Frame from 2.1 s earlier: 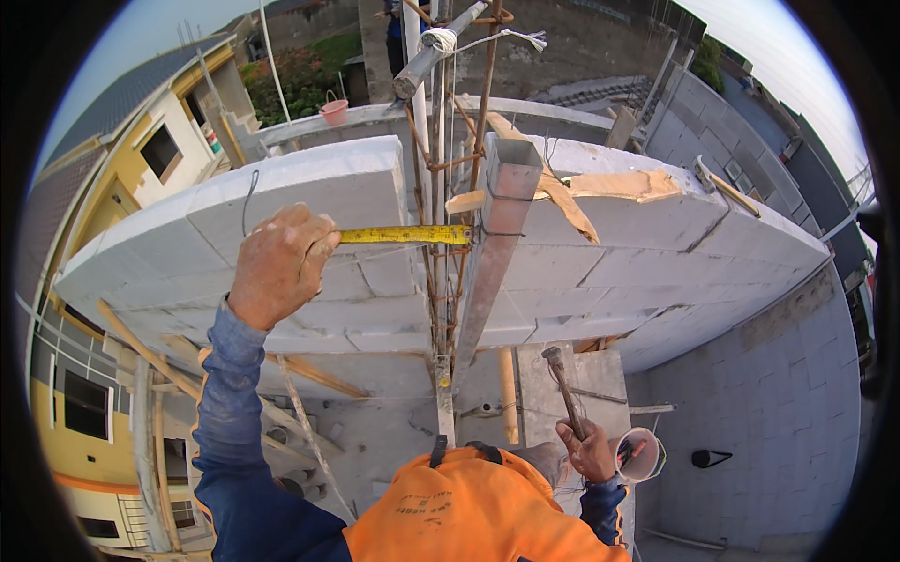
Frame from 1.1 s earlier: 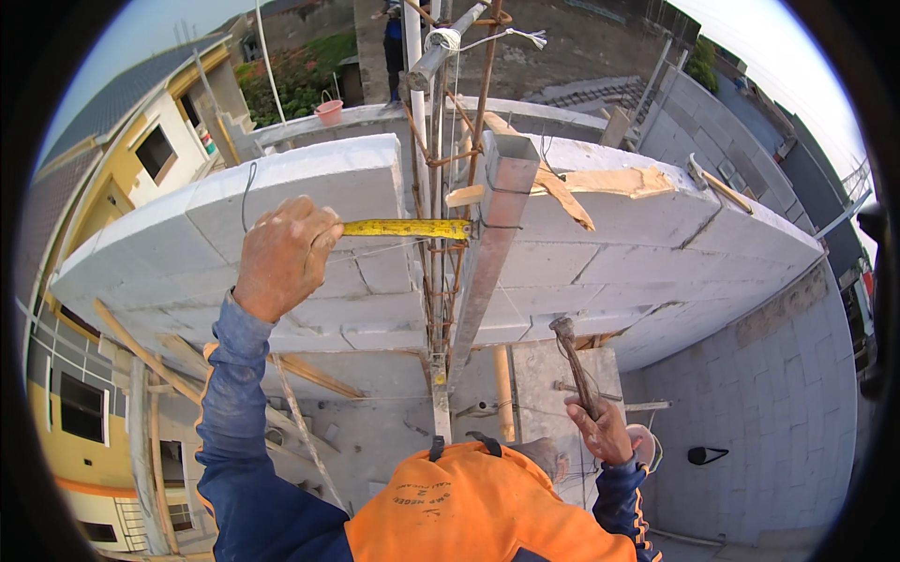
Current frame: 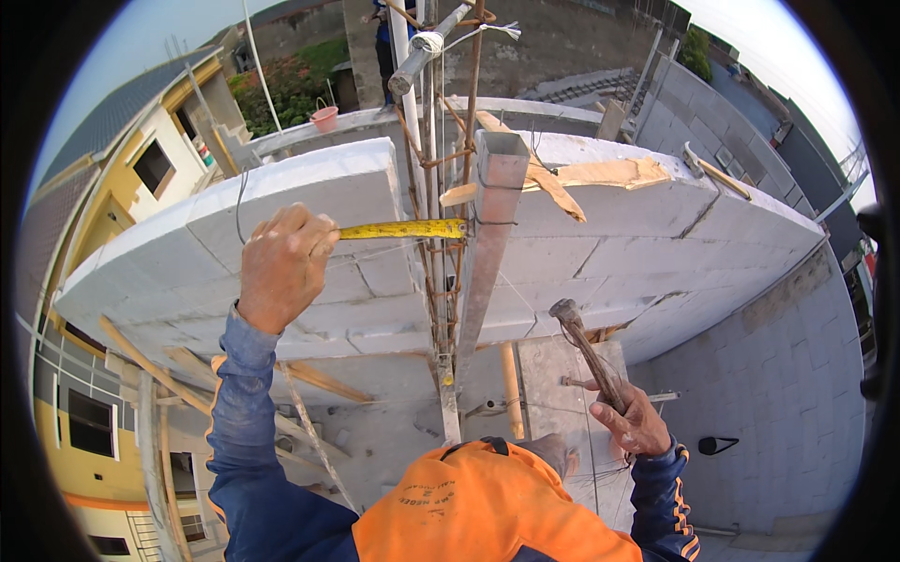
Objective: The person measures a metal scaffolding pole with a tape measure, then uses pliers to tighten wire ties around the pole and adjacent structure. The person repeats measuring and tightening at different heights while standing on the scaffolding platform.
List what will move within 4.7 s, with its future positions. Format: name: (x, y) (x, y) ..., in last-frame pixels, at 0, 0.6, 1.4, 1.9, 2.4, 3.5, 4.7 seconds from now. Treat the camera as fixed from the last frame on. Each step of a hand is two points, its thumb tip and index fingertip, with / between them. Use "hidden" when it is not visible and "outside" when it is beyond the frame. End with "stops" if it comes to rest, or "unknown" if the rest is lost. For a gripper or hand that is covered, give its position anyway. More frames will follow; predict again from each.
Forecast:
steel pincer pliers: (591, 358) (573, 181) (527, 176) (549, 183) (611, 167) (680, 160) (499, 333)
right hand: (595, 407)/(594, 387) (678, 183)/(602, 134) (640, 147)/(547, 116) (655, 150)/(549, 117) (731, 164)/(643, 109) (752, 237)/(754, 181) (517, 382)/(516, 371)

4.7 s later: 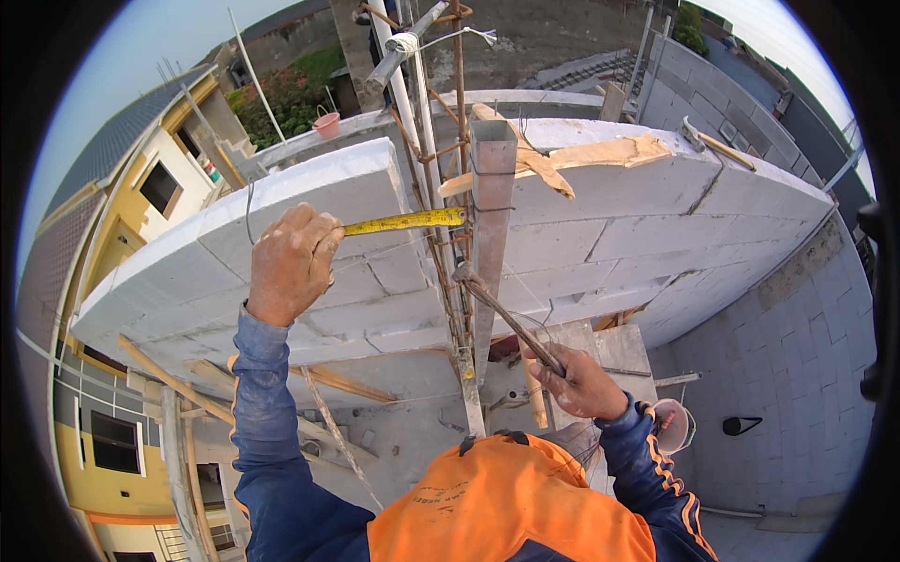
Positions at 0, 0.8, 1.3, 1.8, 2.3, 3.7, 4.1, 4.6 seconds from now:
yellow tape measure: (394, 222) (403, 239) (400, 236) (399, 231) stops
steel pincer pliers: (510, 320) (523, 326) (523, 329) (520, 331) (516, 335) (516, 342) stops
left hand: (336, 234)/(334, 232) (350, 252)/(346, 251) (351, 248)/(346, 247) (349, 242)/(343, 239) stops
right hand: (531, 368)/(530, 358) (545, 370)/(545, 359) (544, 373)/(546, 363) (543, 375)/(544, 363) (541, 376)/(542, 366) (539, 381)/(554, 381) stops

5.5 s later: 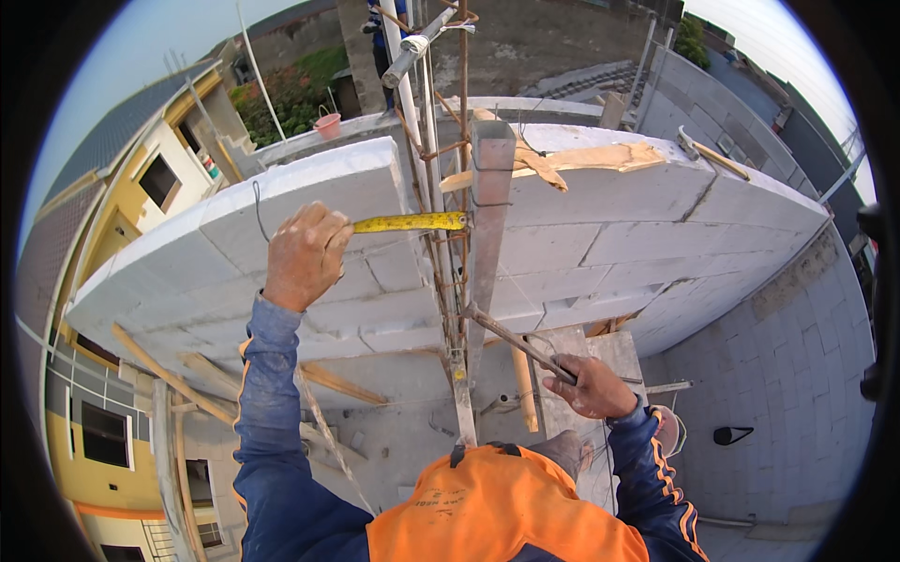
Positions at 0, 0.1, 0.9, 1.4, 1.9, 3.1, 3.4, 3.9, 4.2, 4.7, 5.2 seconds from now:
yellow tape measure: (399, 222) (399, 223) (400, 224) (409, 320) (436, 395) (442, 377) stops
steel pincer pliers: (517, 343) (518, 343) (522, 348) (554, 385) (589, 395) (561, 429) stops
left hand: (347, 232)/(343, 228) (348, 231)/(343, 227) (347, 232)/(343, 230) (366, 327)/(364, 325) (416, 402)/(414, 400) (427, 381)/(426, 380) stops
right hand: (545, 384)/(559, 379) (546, 384)/(560, 380) (546, 387)/(559, 380) (574, 406)/(584, 398) (603, 409)/(607, 399) (453, 389)/(463, 375) (451, 383)/(461, 372) (452, 380)/(458, 371) stops

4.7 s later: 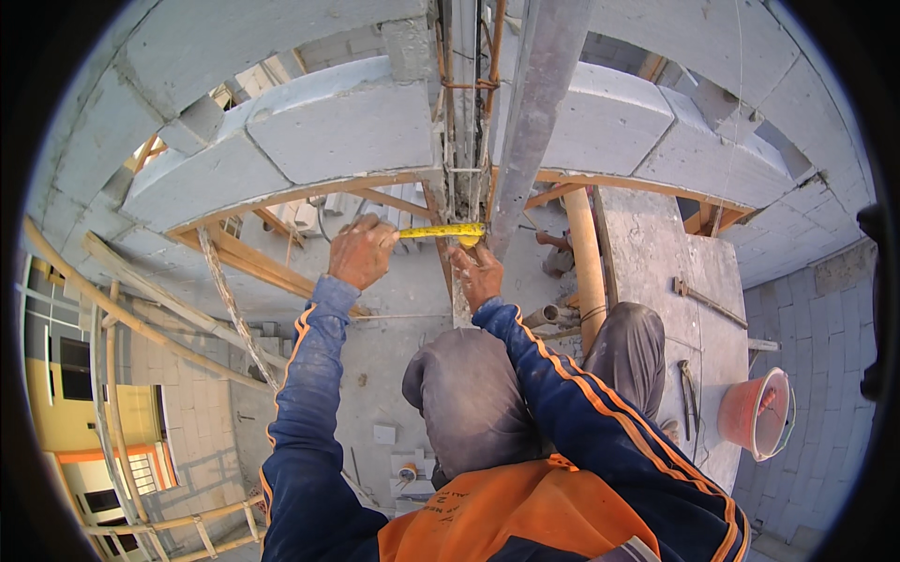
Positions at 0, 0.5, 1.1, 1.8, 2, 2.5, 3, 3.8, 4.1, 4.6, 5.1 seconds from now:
right hand: (450, 249)/(457, 242) (457, 245)/(458, 244) (457, 246)/(458, 242) (456, 245)/(459, 243) (455, 246)/(459, 242) (449, 250)/(460, 240) (478, 270)/(479, 264) (474, 255)/(487, 202) (475, 249)/(479, 219) stops

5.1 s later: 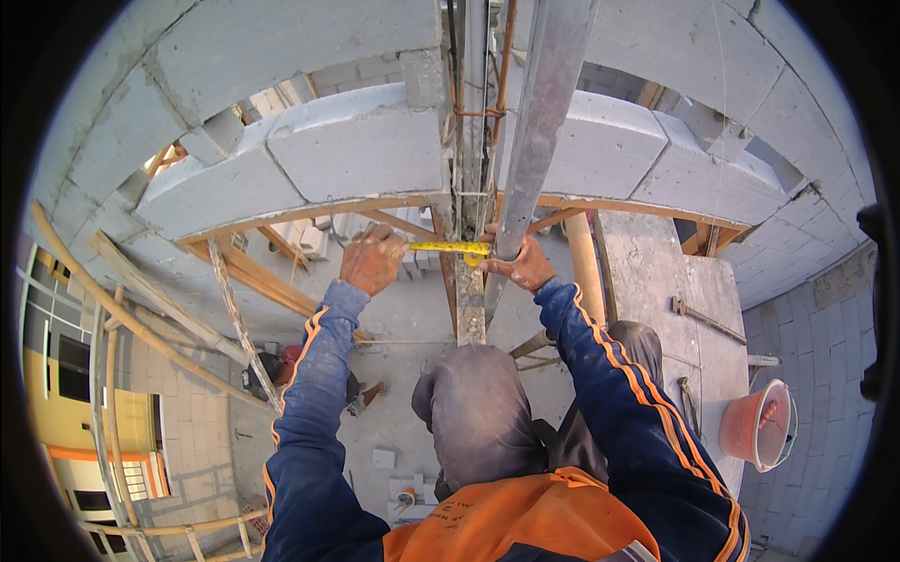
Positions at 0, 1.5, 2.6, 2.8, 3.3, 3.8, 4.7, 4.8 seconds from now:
yellow tape measure: (437, 246) (437, 246) (438, 246) (438, 245) (435, 258) (449, 216) hidden hidden
right hand: (480, 268)/(484, 240) (479, 272)/(486, 232) (479, 271)/(487, 231) (479, 271)/(486, 234) (483, 282)/(494, 231) (636, 264)/(602, 223) unknown

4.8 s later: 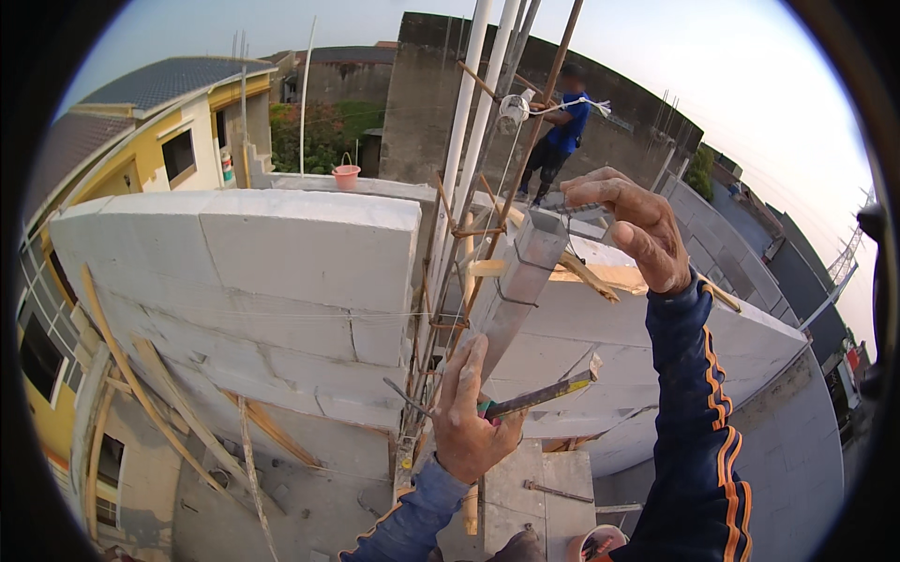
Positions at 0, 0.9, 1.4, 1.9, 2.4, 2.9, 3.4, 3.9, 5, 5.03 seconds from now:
yellow tape measure: (529, 400) (575, 348) (565, 332) (563, 329) (557, 330) (555, 324) (556, 328) (554, 328) (571, 335) (572, 336)
left hand: (518, 403)/(481, 342) (557, 350)/(497, 296) (543, 346)/(492, 296) (546, 338)/(487, 298) (537, 340)/(486, 294) (541, 335)/(483, 297) (545, 330)/(486, 296) (539, 335)/(487, 293) (544, 350)/(498, 292) (545, 348)/(498, 292)
right hand: (625, 238)/(582, 195) (552, 240)/(508, 254) (541, 236)/(504, 256) (533, 236)/(501, 254) (542, 238)/(504, 251) (525, 245)/(522, 245) (531, 243)/(519, 249) (533, 245)/(517, 245) (541, 197)/(507, 254) (539, 195)/(503, 252)

